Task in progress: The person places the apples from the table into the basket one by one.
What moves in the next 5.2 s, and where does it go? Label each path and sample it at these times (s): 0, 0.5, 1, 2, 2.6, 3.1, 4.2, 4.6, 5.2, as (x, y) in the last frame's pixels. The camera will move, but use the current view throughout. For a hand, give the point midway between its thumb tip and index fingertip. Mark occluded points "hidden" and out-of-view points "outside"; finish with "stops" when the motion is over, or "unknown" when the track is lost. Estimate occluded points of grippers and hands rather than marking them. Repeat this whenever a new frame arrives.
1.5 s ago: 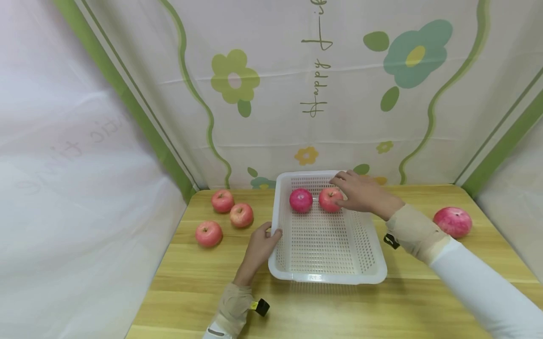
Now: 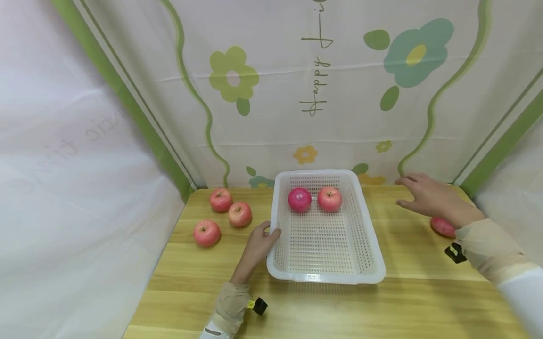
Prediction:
mottled pink pomegranate: (446, 226) (446, 226) (446, 226) (448, 221) (446, 221) (446, 221) (443, 215) (436, 209) (428, 203)
right hand: (400, 194) (419, 200) (437, 207) (448, 217) (445, 218) (446, 219) (442, 212) (435, 207) (427, 202)

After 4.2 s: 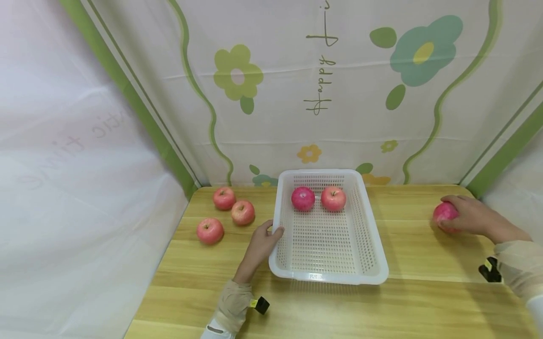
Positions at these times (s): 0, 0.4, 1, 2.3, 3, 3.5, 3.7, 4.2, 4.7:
mottled pink pomegranate: (449, 217) (442, 210) (435, 205) (414, 196) (397, 192) (389, 190) (385, 189) (373, 188) (365, 189)
right hand: (448, 213) (441, 209) (432, 203) (408, 197) (392, 192) (384, 189) (380, 189) (369, 188) (361, 187)

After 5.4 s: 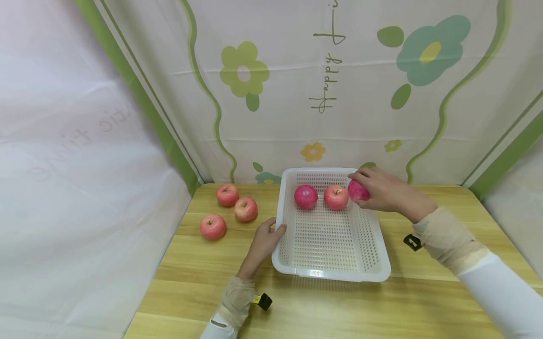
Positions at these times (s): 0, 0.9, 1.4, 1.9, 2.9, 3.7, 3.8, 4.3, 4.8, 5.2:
mottled pink pomegranate: (361, 190) (346, 193) (338, 198) (329, 201) (313, 212) (305, 219) stops
right hand: (355, 190) (340, 195) (331, 198) (323, 202) (306, 213) (297, 221) (297, 221) (296, 222) (297, 222) (297, 218)

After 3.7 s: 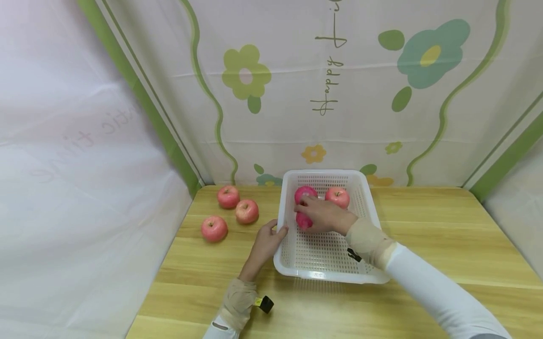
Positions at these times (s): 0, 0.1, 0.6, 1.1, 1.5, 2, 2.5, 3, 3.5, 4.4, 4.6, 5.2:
right hand: (299, 223) (298, 223) (298, 224) (299, 224) (299, 219) (312, 215) (324, 208) (333, 206) (348, 204) (367, 208) (370, 209) (372, 214)

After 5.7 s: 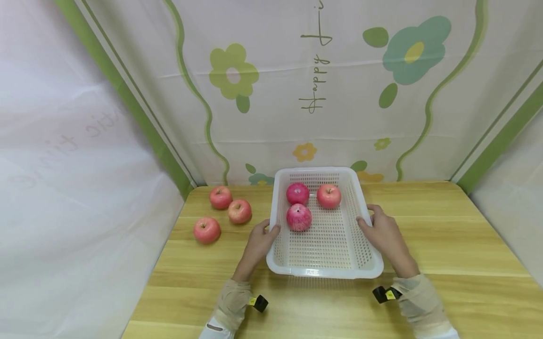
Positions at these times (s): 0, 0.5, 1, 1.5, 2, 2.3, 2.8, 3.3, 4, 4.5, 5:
left hand: (279, 225) (279, 224) (278, 223) (269, 219) (257, 209) (254, 203) (251, 196) (250, 198) (248, 207) stops

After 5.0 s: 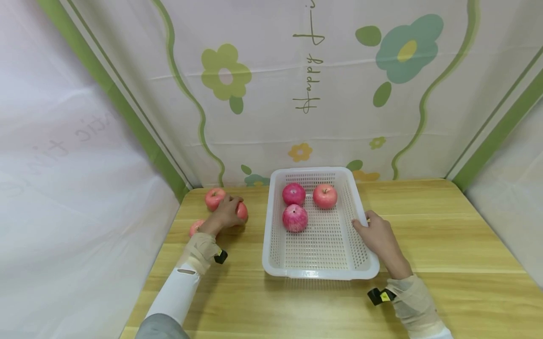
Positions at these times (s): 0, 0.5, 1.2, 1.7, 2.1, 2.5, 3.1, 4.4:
red-yellow apple: (238, 212) (238, 211) (235, 206) (236, 205) (240, 204) (243, 203) (246, 200) (262, 199)
left hand: (242, 212) (243, 210) (241, 207) (242, 206) (245, 206) (248, 204) (252, 201) (268, 199)

